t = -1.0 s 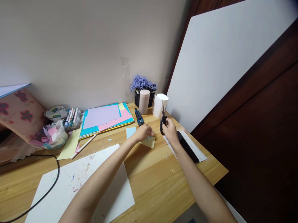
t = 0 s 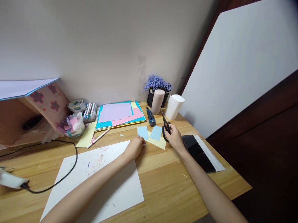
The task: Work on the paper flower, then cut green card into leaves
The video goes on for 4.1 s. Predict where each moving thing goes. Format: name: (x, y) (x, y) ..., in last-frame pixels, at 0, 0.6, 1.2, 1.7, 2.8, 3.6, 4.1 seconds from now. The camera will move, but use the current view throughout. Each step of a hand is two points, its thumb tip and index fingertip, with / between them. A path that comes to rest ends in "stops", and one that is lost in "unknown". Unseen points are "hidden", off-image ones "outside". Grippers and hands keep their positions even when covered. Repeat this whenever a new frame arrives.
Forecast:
black scissors: (166, 126) (159, 131) (154, 134) (153, 135) (143, 142) stops
left hand: (144, 145)/(145, 146) (121, 136)/(123, 139) (119, 142)/(122, 144) (112, 136)/(115, 137) (117, 135)/(118, 136) (92, 137)/(89, 137) (86, 132)/(88, 134)
right hand: (165, 131)/(165, 128) (160, 136)/(159, 132) (157, 139)/(155, 135) (156, 140)/(154, 136) (145, 146)/(144, 141) (145, 145)/(144, 140) (147, 144)/(145, 139)

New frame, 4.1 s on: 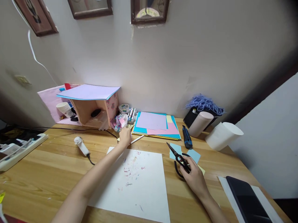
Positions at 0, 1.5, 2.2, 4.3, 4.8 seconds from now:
black scissors: (179, 159) (223, 154) (226, 155) (189, 151) (189, 151)
small light blue paper square: (176, 150) (185, 160) (178, 155) hidden hidden
small light blue paper square: (194, 155) (198, 161) (186, 165) (128, 134) (128, 134)
small pale yellow paper piece: (202, 170) (202, 170) (200, 170) (129, 141) (129, 141)
white marker with pink cap: (137, 139) (137, 139) (137, 139) (131, 141) (138, 129)
left hand: (128, 131)/(128, 132) (193, 163)/(196, 155) (180, 156)/(176, 154) unknown
right hand: (182, 165)/(181, 158) (214, 159)/(218, 153) (216, 160)/(220, 154) (141, 138)/(136, 137) (146, 128)/(142, 130)

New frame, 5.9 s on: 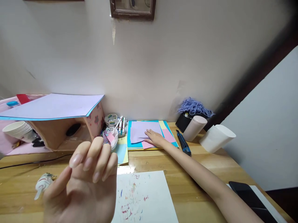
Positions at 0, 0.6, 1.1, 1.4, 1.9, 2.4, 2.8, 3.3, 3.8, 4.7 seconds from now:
bunch of coloured sheets with lavender top sheet: (146, 131) (148, 131) (150, 120) (151, 128) (151, 130) (151, 127) (151, 130) stops
left hand: (70, 166)/(74, 165) (133, 130)/(133, 127) (137, 150)/(133, 156) (133, 146)/(128, 153) (134, 144)/(129, 152) (139, 142)/(138, 144) (139, 138)/(138, 142) (140, 140)/(138, 138) (135, 137)/(134, 139) (131, 139)/(130, 143)
right hand: (145, 140)/(145, 133) (157, 141)/(154, 131) (161, 126)/(158, 125) (158, 136)/(156, 131) (154, 141)/(152, 141) (155, 133)/(154, 135) (155, 143)/(156, 141) (150, 147)/(148, 139) (148, 141)/(148, 139) (151, 139)/(148, 139)

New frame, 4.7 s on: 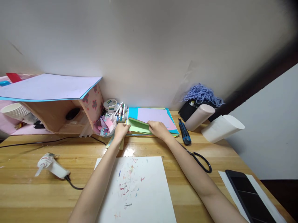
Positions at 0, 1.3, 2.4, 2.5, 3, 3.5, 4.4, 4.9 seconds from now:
light green card sheet: (139, 128) (139, 128) (139, 128) (139, 128) (143, 130) (145, 130) (144, 129) (143, 129)
left hand: (131, 125)/(129, 129) (131, 123)/(130, 126) (134, 125)/(134, 123) (137, 125)/(137, 127) (141, 124)/(139, 127) (141, 126)/(140, 128) (140, 127)/(139, 128) (137, 124)/(137, 126)

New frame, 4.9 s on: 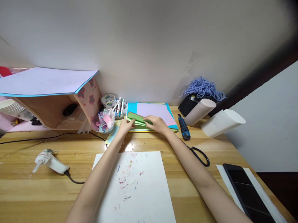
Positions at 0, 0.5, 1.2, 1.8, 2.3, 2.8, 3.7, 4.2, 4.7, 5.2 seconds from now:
bunch of coloured sheets with lavender top sheet: (152, 112) (153, 112) (157, 107) (153, 114) (152, 117) (151, 116) (152, 116) stops
light green card sheet: (142, 125) (141, 122) (145, 117) (154, 181) (151, 182) stops
left hand: (136, 120)/(136, 122) (135, 121)/(134, 118) (127, 114)/(126, 113) (121, 191)/(120, 184) (123, 151)/(123, 151) (124, 127)/(126, 127) (125, 130)/(127, 129) (129, 125)/(131, 121) (133, 130)/(133, 127) (131, 125)/(135, 125)
right hand: (147, 123)/(142, 121) (151, 120)/(149, 110) (162, 114)/(154, 106) (152, 123)/(144, 120) (143, 132)/(142, 124) (145, 127)/(142, 125) (146, 124)/(142, 123) (147, 122)/(144, 120) (149, 120)/(147, 112) (145, 126)/(140, 124)

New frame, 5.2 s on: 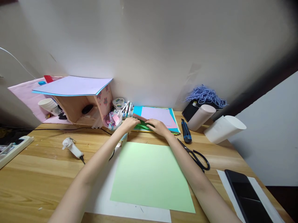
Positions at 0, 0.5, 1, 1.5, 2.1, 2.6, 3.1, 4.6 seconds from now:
bright green card sheet: (143, 126) (144, 126) (147, 125) (145, 125) (144, 125) (144, 125) (146, 126) (157, 171)
left hand: (136, 124)/(139, 125) (138, 125)/(140, 124) (138, 128)/(139, 128) (138, 124)/(142, 123) (139, 128)/(140, 125) (140, 128)/(140, 125) (139, 127)/(140, 127) (135, 199)/(135, 187)
right hand: (149, 126)/(144, 124) (150, 124)/(147, 126) (153, 123)/(147, 122) (150, 127)/(147, 123) (150, 126)/(147, 123) (149, 124)/(147, 123) (150, 123)/(147, 123) (154, 121)/(147, 122)

